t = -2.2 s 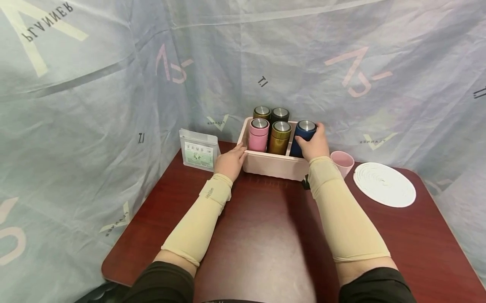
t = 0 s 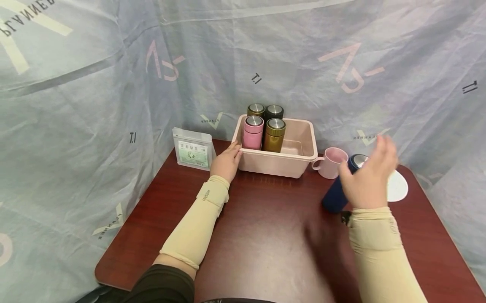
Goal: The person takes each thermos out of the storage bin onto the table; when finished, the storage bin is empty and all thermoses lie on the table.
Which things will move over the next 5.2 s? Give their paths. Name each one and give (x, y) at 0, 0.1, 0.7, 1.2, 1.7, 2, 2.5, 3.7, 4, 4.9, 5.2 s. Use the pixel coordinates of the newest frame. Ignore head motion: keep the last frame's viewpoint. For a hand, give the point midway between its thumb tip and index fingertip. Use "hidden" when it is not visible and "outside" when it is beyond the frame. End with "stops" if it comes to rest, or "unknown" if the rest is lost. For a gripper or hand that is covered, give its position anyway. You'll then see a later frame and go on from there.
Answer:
gold thermos: (273, 137) (273, 137) (271, 137) (287, 125) (324, 140) (317, 162) (308, 175) (302, 175) stops
pink thermos: (253, 135) (253, 135) (253, 135) (253, 135) (253, 135) (253, 135) (253, 135) (251, 135) (251, 135) (284, 116) (310, 133)

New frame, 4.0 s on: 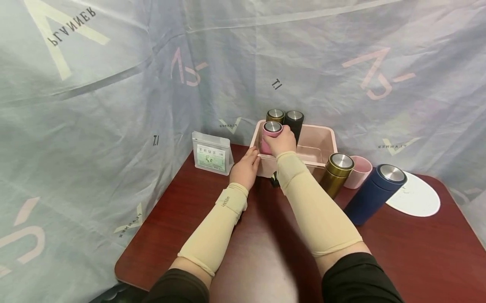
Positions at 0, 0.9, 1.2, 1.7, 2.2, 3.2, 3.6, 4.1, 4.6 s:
pink thermos: (270, 140) (308, 121) (337, 139) (374, 200) (385, 220) (392, 217) stops
black thermos: (294, 124) (294, 124) (294, 124) (294, 124) (294, 124) (294, 124) (294, 124) (282, 136) (282, 133)
right hand: (275, 131) (320, 106) (353, 126) (388, 184) (404, 205) (333, 130) (305, 120) (300, 118) (299, 117)

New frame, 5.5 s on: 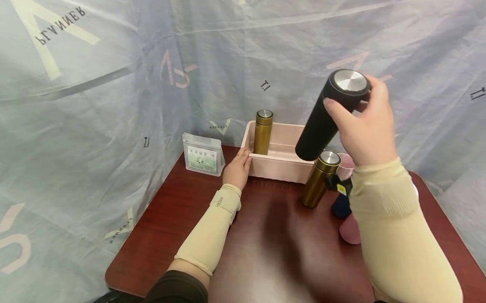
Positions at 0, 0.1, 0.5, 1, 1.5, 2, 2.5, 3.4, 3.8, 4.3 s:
black thermos: hidden (339, 128) (355, 178) (341, 200) (334, 202) (334, 190) stops

